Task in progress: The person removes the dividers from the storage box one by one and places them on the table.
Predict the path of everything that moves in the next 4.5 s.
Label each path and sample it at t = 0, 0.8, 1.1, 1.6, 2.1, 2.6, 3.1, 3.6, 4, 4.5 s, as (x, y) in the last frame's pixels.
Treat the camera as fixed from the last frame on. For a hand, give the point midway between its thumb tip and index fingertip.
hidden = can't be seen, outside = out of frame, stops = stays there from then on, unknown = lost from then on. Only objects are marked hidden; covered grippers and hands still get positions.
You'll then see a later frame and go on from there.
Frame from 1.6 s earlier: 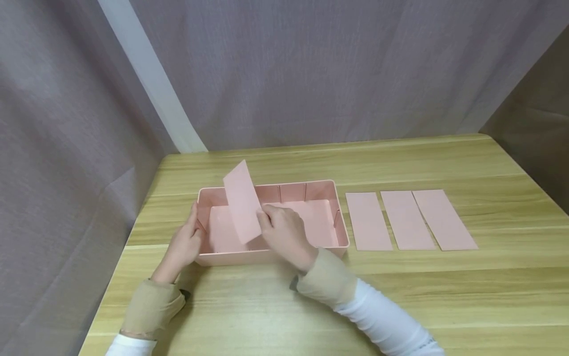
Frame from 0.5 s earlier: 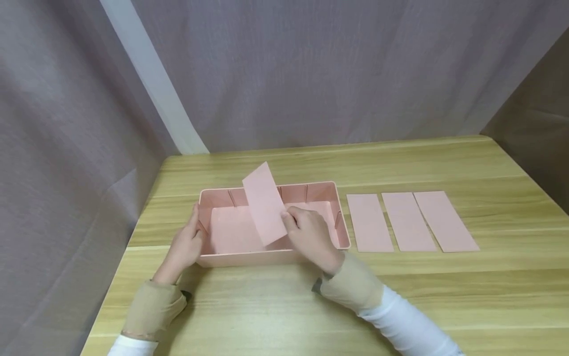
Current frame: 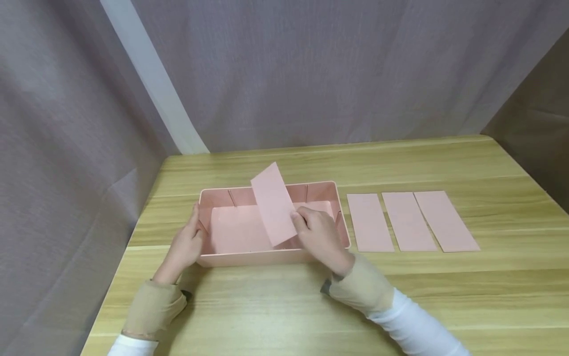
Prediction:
pink plastic divider: (275, 204) (289, 204) (293, 205) (300, 206) (310, 206) (320, 205) (331, 203) (341, 202) (348, 204) (357, 202)
right hand: (307, 220) (322, 221) (326, 222) (334, 223) (343, 223) (354, 222) (366, 222) (376, 223) (383, 224) (393, 223)

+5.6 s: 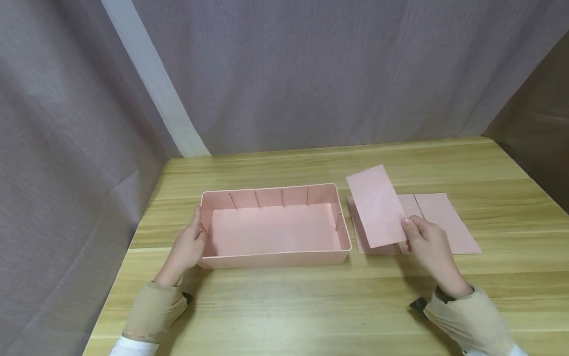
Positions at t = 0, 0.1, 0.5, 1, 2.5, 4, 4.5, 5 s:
pink plastic divider: (378, 206) (380, 206) (391, 205) (400, 205) (428, 201) (448, 201) (454, 204) (460, 208)
right hand: (412, 226) (415, 227) (425, 226) (436, 226) (461, 222) (483, 221) (489, 224) (496, 226)

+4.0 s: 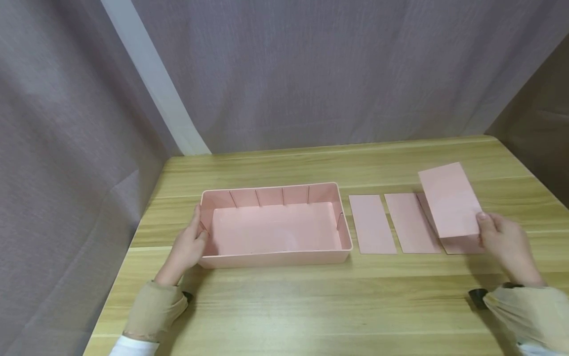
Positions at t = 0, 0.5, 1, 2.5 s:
pink plastic divider: (451, 201) (457, 203) (462, 207) (480, 212)
right hand: (486, 221) (492, 223) (500, 226) (520, 223)

